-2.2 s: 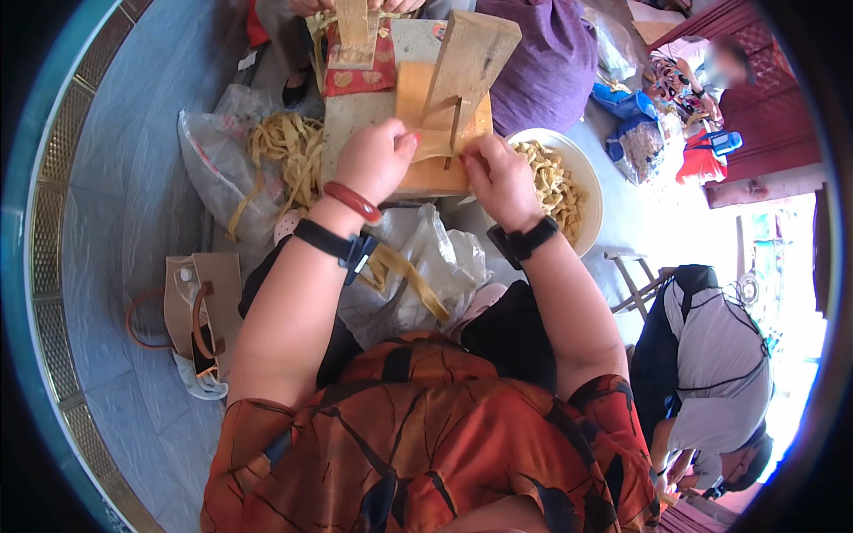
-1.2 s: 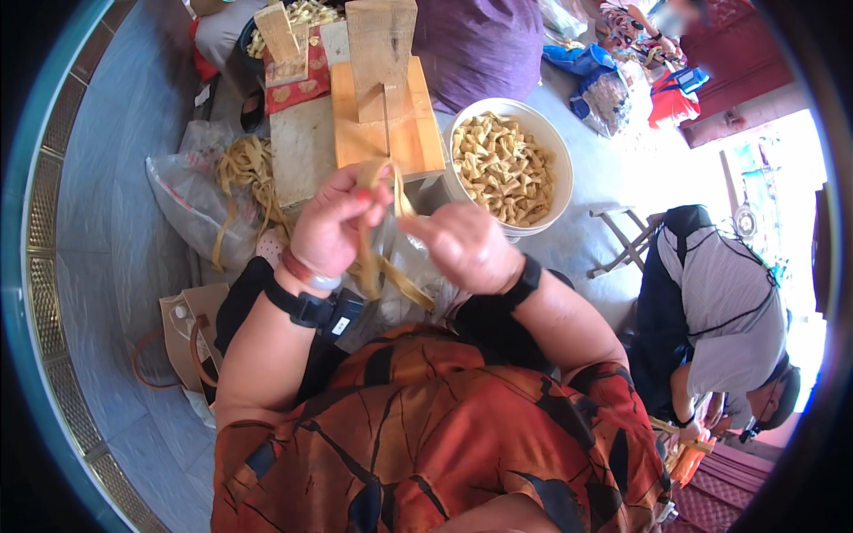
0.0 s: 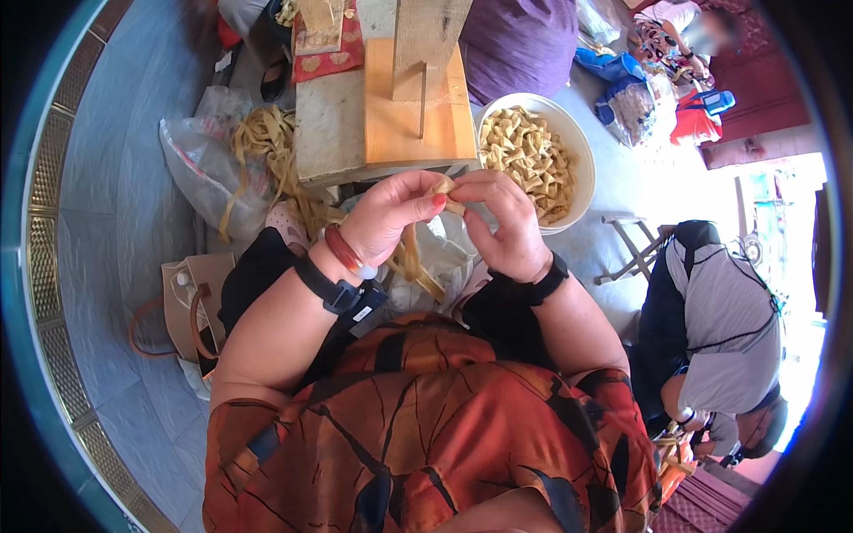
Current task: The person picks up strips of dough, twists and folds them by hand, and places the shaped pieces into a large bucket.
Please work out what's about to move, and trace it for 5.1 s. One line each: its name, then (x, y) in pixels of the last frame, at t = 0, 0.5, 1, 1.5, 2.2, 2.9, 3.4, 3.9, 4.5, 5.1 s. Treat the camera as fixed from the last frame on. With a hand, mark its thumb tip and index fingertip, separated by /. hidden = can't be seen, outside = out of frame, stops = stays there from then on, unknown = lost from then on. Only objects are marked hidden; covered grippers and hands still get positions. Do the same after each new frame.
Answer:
long flat yellow dough strip: (444, 195) (439, 203) (428, 203) (397, 123) (438, 188) (463, 223) (456, 206) (428, 205) (422, 174) (435, 188)
left hand: (442, 199)/(450, 191) (425, 175)/(432, 181) (422, 172)/(429, 174) (380, 110)/(370, 117) (422, 205)/(446, 186) (457, 222)/(461, 207) (451, 209)/(459, 193) (415, 161)/(416, 166) (404, 159)/(392, 172) (421, 169)/(421, 182)
right hand: (469, 206)/(464, 195) (467, 222)/(471, 235) (458, 207)/(465, 198) (468, 122)/(469, 121) (462, 243)/(448, 227) (470, 222)/(463, 199) (472, 219)/(466, 210) (465, 225)/(463, 246) (462, 176)/(465, 169) (488, 187)/(478, 153)

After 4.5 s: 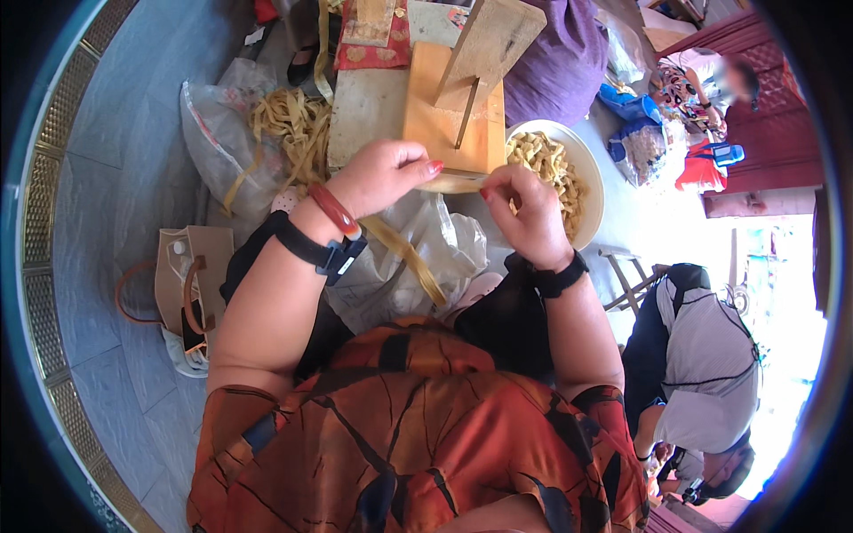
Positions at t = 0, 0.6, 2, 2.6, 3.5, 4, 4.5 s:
long flat yellow dough strip: (453, 184) (463, 199) (475, 235) (470, 216) (469, 239) (455, 167) (456, 149)
left hand: (438, 166)/(423, 176) (454, 179)/(450, 191) (461, 235)/(477, 215) (465, 220)/(474, 208) (456, 193)/(461, 189) (436, 147)/(423, 161) (439, 133)/(424, 138)
right hand: (491, 192)/(495, 186) (512, 206)/(512, 173) (484, 228)/(476, 207) (480, 236)/(481, 224) (488, 242)/(486, 238) (491, 178)/(489, 168) (492, 154)/(493, 148)

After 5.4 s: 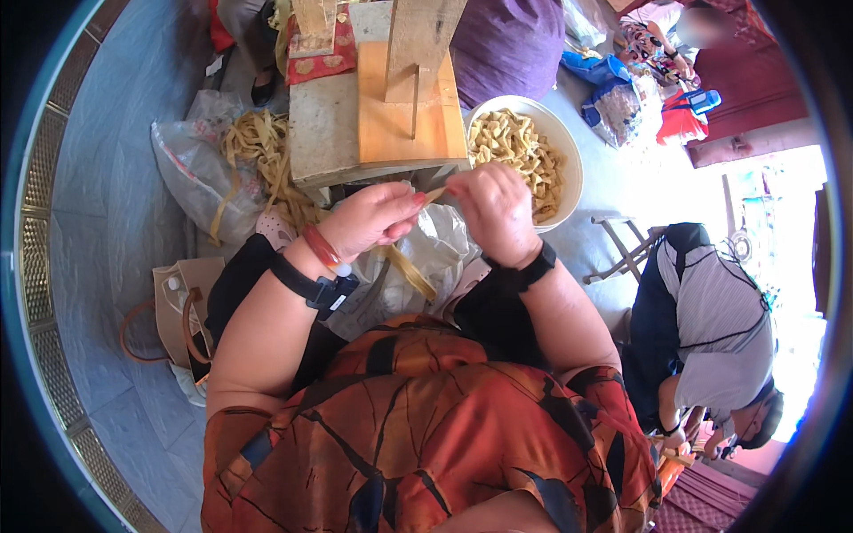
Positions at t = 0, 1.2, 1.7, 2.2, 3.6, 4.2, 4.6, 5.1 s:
long flat yellow dough strip: (433, 196) (427, 197) (425, 184) (414, 194) (391, 233) hidden hidden hidden
small knotted dough piece: hidden hidden hidden hidden (479, 210) (462, 249) (450, 276) hidden
left hand: (419, 195)/(415, 216) (421, 203)/(423, 182) (420, 194)/(423, 180) (391, 159)/(393, 159) (387, 213)/(383, 218) (433, 255)/(451, 233) (454, 289)/(463, 284) (444, 251)/(450, 237)
right hand: (455, 193)/(455, 188) (439, 210)/(432, 181) (435, 205)/(438, 197) (445, 207)/(444, 221) (491, 216)/(492, 194) (436, 257)/(438, 253) (457, 268)/(459, 290) (533, 172)/(526, 166)

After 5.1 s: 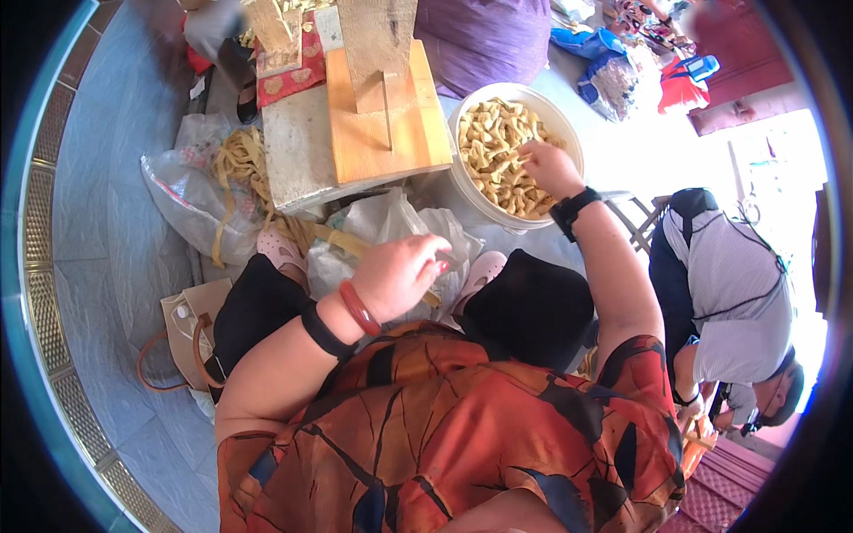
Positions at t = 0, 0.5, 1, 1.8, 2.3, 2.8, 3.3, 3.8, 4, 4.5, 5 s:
small knotted dough piece: hidden hidden hidden hidden (540, 157) (484, 385) (419, 377) (451, 414) (464, 428) hidden hidden
left hand: (439, 263)/(443, 247) (451, 253)/(458, 234) (446, 297)/(449, 279) (399, 331)/(399, 313) (430, 298)/(434, 274) (470, 376)/(454, 371) (420, 392)/(416, 377) (458, 421)/(442, 408) (471, 439)/(461, 424) (218, 331)/(217, 306) (210, 335)/(217, 316)
right hand: (530, 162)/(522, 156) (534, 153)/(531, 154) (453, 297)/(463, 293) (528, 163)/(529, 160) (547, 156)/(538, 146) (478, 383)/(480, 373) (441, 375)/(444, 364) (455, 426)/(466, 419) (485, 430)/(491, 430) (451, 307)/(447, 308) (430, 348)/(435, 344)

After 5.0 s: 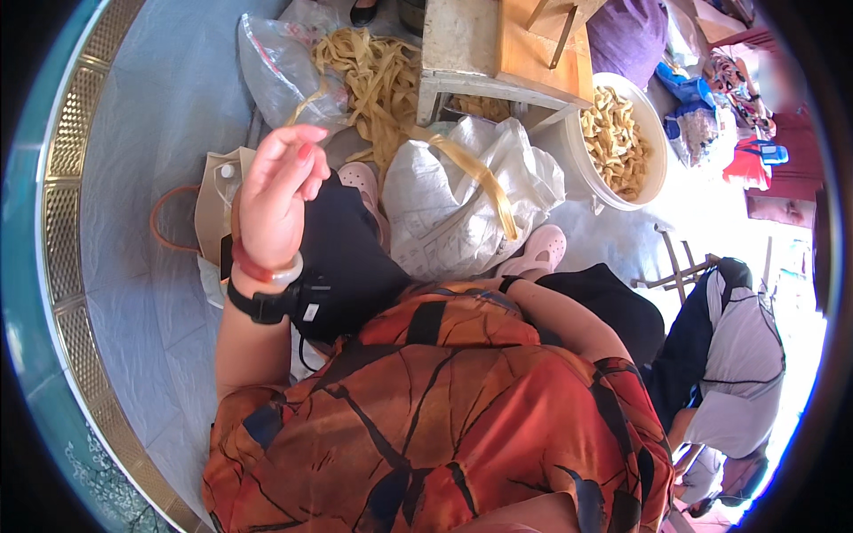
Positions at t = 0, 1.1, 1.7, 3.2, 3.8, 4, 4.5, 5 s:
long flat yellow dough strip: (480, 171) (480, 178) (498, 170) (682, 99) (560, 206) (535, 255) (528, 262) (516, 249)
left hand: (303, 150)/(322, 134) (335, 102)/(349, 95) (362, 97)/(377, 88) (756, 214)/(736, 198) (555, 223)/(560, 222) (531, 254)/(529, 255) (522, 258)/(521, 246) (493, 250)/(482, 249)
right hand: (469, 296)/(472, 295) (487, 247)/(493, 257) (543, 187)/(543, 183) (549, 229)/(573, 170) (556, 192)/(569, 156) (558, 274)/(556, 250) (542, 271)/(544, 263) (554, 242)/(566, 243)

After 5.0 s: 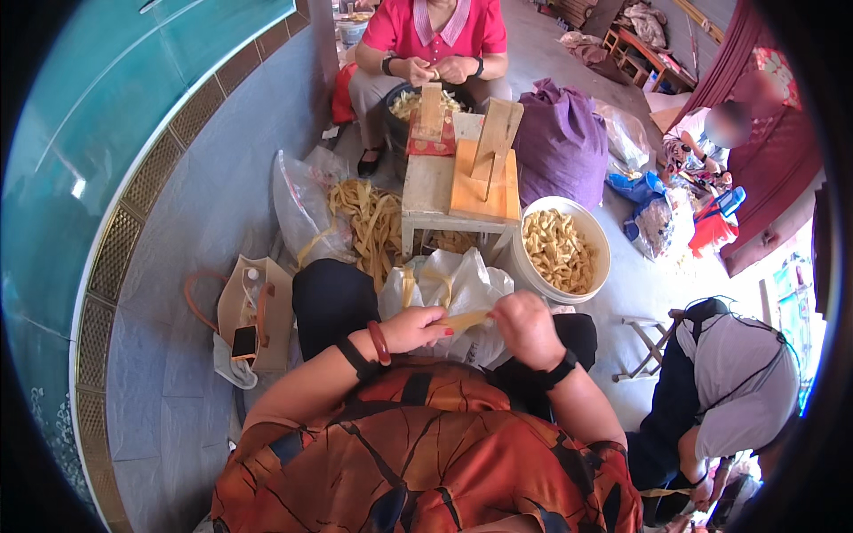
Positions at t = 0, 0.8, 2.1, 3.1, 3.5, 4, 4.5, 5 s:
long flat yellow dough strip: (465, 320) (502, 310) (485, 265) (489, 262) (486, 264) (479, 262) (478, 269) (490, 187)
left hand: (453, 330)/(446, 332) (488, 316)/(517, 300) (480, 271)/(488, 259) (487, 266)/(491, 264) (478, 255)/(482, 260) (474, 244)/(480, 239) (481, 246)/(478, 246) (477, 179)/(474, 188)
right hand: (495, 315)/(503, 312) (492, 357)/(492, 347) (487, 273)/(483, 257) (493, 272)/(495, 270) (496, 258)/(496, 278) (486, 270)/(491, 254) (493, 279)/(497, 274) (515, 191)/(517, 184)

